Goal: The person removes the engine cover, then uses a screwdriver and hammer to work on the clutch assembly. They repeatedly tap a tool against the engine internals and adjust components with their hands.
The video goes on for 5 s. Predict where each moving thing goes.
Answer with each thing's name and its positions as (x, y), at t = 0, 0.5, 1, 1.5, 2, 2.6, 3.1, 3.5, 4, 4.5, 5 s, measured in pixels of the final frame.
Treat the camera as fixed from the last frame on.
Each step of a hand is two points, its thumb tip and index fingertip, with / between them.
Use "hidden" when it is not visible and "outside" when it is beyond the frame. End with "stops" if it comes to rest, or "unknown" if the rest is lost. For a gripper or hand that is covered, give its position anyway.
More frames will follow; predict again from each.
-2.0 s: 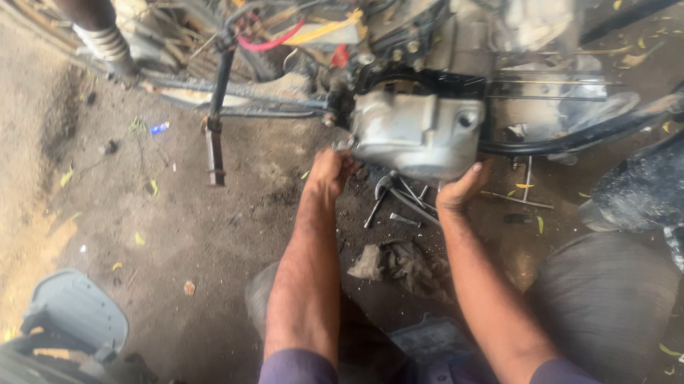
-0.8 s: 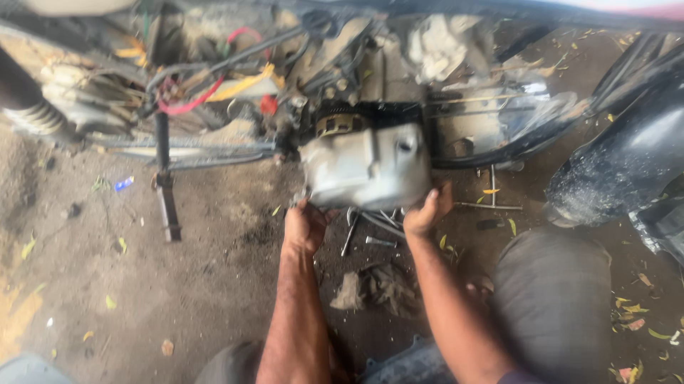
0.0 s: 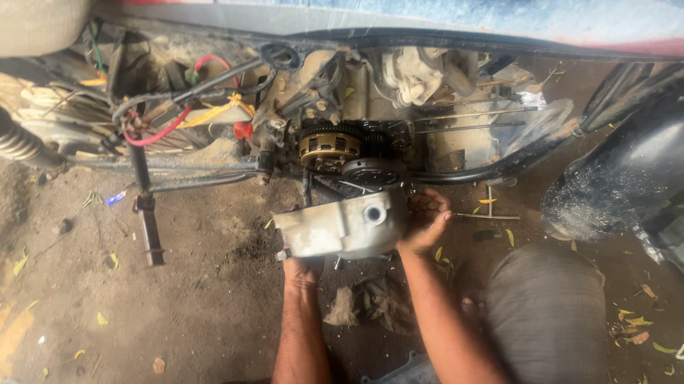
silver engine cover with black interior: (342, 226) (311, 283) (225, 247) (244, 272) stops
dirty brown rag: (369, 304) (369, 304) (369, 304) (369, 304) (370, 300) (354, 297) (345, 306) (405, 297) (372, 317) (393, 318) (398, 320)
screwdriver with green handle and yellow shaft: (466, 215) (466, 215) (466, 215) (466, 215) (466, 215) (448, 226) (430, 224) (438, 258) (404, 308) (416, 304) (410, 323)
red-handled pliers: hidden hidden hidden hidden (444, 285) (437, 310) stops
left hand: (299, 230)/(308, 222) (255, 273)/(265, 262) (245, 259)/(206, 277) (362, 296)/(345, 278) (371, 309)/(366, 287) (358, 298)/(352, 292) (369, 278)/(363, 277) (411, 282)/(417, 282) (392, 289)/(385, 280) (401, 294)/(400, 283) (398, 281)/(398, 287)
right hand: (453, 215)/(430, 192) (428, 198)/(413, 188) (412, 193)/(409, 192) (414, 184)/(413, 182) (413, 308)/(409, 296) (415, 232)/(419, 206) (437, 217)/(444, 211) (450, 228)/(431, 235) (395, 262)/(389, 260) (407, 257)/(407, 253) (406, 262)/(402, 258)

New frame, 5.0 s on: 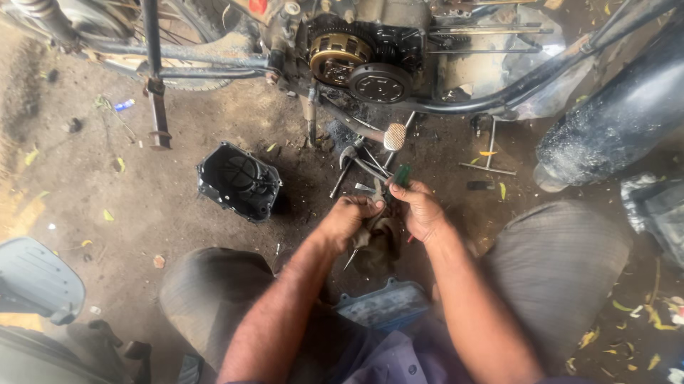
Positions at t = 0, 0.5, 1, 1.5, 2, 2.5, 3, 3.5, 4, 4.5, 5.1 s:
dirty brown rag: (376, 235) (350, 198) (370, 225) (340, 195) (348, 211) (333, 248) (352, 243) (336, 267) stops
screwdriver with green handle and yellow shaft: (385, 205) (405, 180) (410, 181) (361, 209) (356, 215) (350, 222) (361, 204) (362, 218) (458, 186) (444, 187) (410, 187)
left hand: (382, 202)/(381, 209) (371, 201)/(363, 206) (369, 212)/(368, 214) (356, 183)/(346, 175) (364, 198)/(363, 186) (337, 185)/(329, 196) (367, 206)/(373, 199) (346, 207)/(350, 191) (381, 209)/(383, 189) (392, 211)/(391, 192) (399, 205)/(388, 187)
right hand: (392, 185)/(389, 182) (425, 165)/(424, 167) (419, 166)/(409, 169) (365, 200)/(359, 212) (369, 207)/(370, 217) (362, 216)/(363, 209) (378, 198)/(375, 200) (375, 208)/(380, 198) (554, 144)/(531, 142) (547, 149)/(522, 145) (491, 127)/(473, 134)

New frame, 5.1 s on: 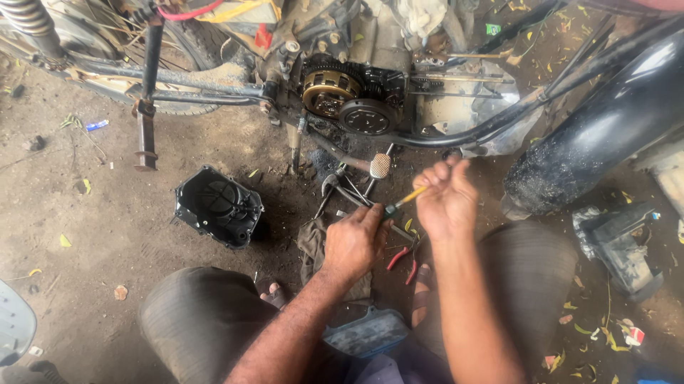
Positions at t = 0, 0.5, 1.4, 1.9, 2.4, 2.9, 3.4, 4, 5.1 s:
screwdriver with green handle and yellow shaft: (411, 196) (368, 168) (372, 170) (370, 171) (373, 163) (367, 150) (355, 157) (349, 163) (347, 160)
short steel chisel-like tool: (356, 212) (356, 212) (356, 212) (356, 212) (356, 212) (356, 212) (356, 212) (356, 212) (391, 202)
left hand: (390, 222)/(380, 206) (355, 204)/(344, 200) (369, 209)/(356, 195) (357, 195)/(362, 194) (370, 191)/(335, 172) (363, 188)/(352, 183) (338, 190)/(328, 185) (338, 184)/(345, 200) (336, 183)/(344, 194)
right hand: (468, 157)/(453, 162) (381, 138)/(372, 148) (381, 135)/(372, 141) (379, 145)/(353, 155) (380, 153)/(361, 167) (371, 157)/(359, 179) (355, 156)/(335, 176) (370, 219)/(365, 225) (390, 201)/(394, 201)

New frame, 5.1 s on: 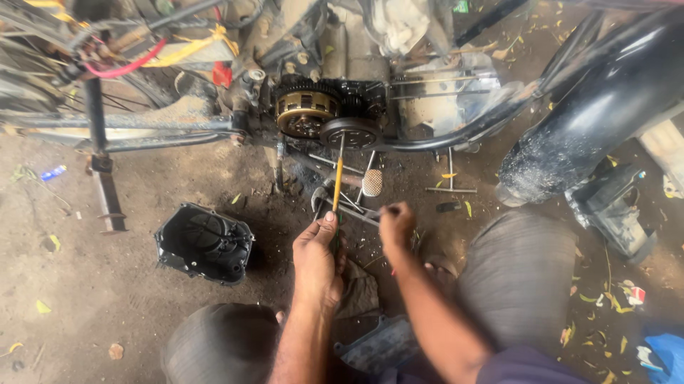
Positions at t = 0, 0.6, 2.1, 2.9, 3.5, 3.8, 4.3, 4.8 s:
screwdriver with green handle and yellow shaft: (338, 187) (334, 187) (331, 193) (330, 182) (327, 180) (333, 181) (333, 180) (324, 185)
short steel chisel-like tool: (385, 211) (365, 115) (346, 109) (346, 109) (346, 109) (346, 109) hidden hidden
left hand: (329, 214)/(339, 225) (328, 216)/(341, 224) (335, 226)/(282, 208) (311, 227)/(280, 221) (284, 229)/(283, 215) (338, 219)/(293, 208) (345, 223)/(312, 208) (316, 222)/(320, 222)
right hand: (382, 208)/(386, 207) (385, 111)/(393, 113) (348, 183)/(338, 184) (324, 191)/(323, 217) (323, 199)/(304, 209) (328, 208)/(320, 205) (328, 212)/(326, 214) (305, 214)/(298, 213)

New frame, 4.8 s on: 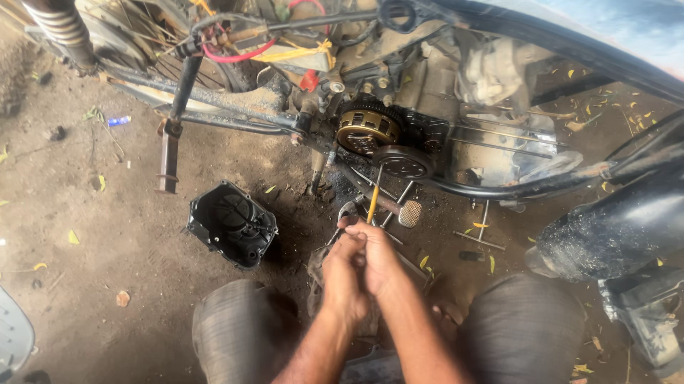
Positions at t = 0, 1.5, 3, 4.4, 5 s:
screwdriver with green handle and yellow shaft: (373, 205) (371, 211) (352, 217) (383, 204) (384, 201)
clear plastic bag of engine parts: (511, 156) (511, 156) (490, 158) (484, 232) (489, 232)
left hand: (358, 238)/(361, 239) (360, 238)/(358, 240) (346, 243)/(345, 245) (372, 228)/(369, 230) (372, 226)/(369, 229)
right hand: (348, 228)/(342, 225) (374, 230)/(382, 223) (506, 178)/(514, 175) (414, 249)/(421, 238) (445, 300)/(435, 295)

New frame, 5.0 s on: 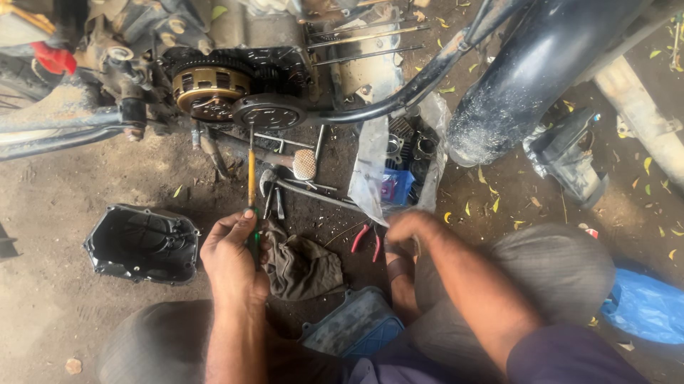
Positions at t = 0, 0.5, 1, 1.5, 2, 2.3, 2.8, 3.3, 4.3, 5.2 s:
small blue packet: (397, 187) (392, 193) (375, 193) (381, 194) (383, 195) (384, 191) stops
right hand: (382, 242)/(376, 238) (391, 202)/(391, 199) (378, 211)/(374, 200) (400, 204)/(399, 199) (402, 199)/(400, 201) (399, 191)/(399, 201) (389, 196)/(386, 193) (392, 194)/(390, 191) (392, 194)/(392, 191) (394, 189)/(401, 191)

